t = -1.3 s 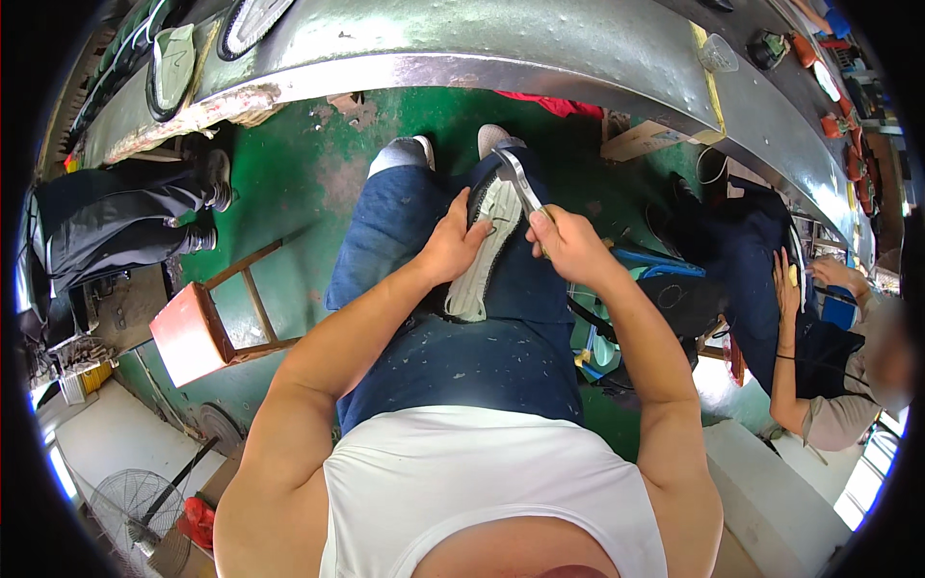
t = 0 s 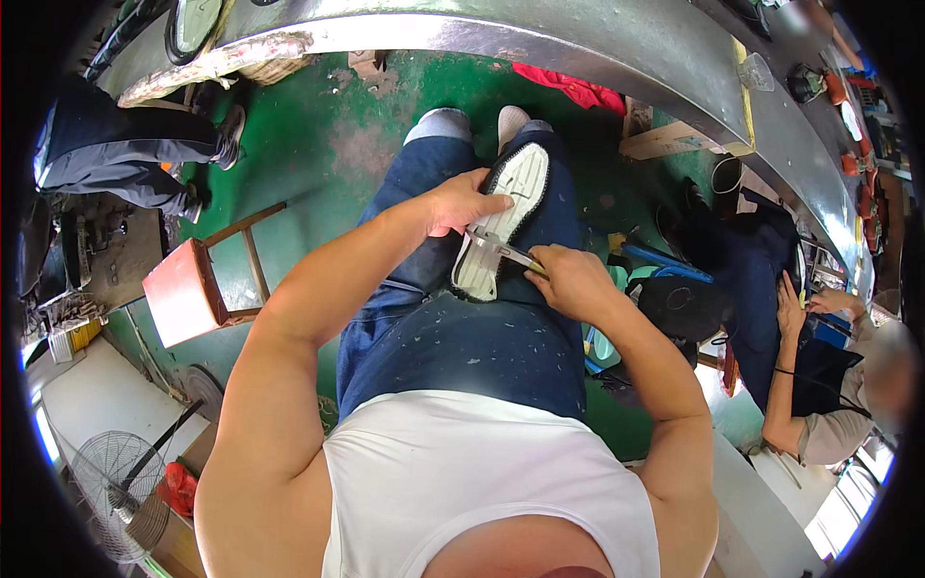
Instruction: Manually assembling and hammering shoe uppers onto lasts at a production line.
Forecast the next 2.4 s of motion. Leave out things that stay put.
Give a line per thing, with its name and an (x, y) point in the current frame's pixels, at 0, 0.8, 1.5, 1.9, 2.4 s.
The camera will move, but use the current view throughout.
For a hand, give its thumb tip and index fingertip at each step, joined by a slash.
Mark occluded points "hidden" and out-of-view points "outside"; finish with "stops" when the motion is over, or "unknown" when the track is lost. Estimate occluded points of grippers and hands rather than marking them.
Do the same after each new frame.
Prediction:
black shoe on last with white insole: (502, 220) (513, 217) (515, 210) (509, 205) (465, 156)
metal lasting pliers: (512, 254) (532, 283) (535, 241) (545, 191) (562, 213)
left hand: (514, 202)/(511, 189) (499, 240)/(487, 192) (494, 262)/(475, 196) (498, 240)/(480, 186) (462, 115)/(453, 113)
right hand: (529, 274)/(542, 264) (545, 306)/(550, 297) (536, 279)/(543, 282) (549, 208)/(553, 221) (569, 224)/(548, 237)

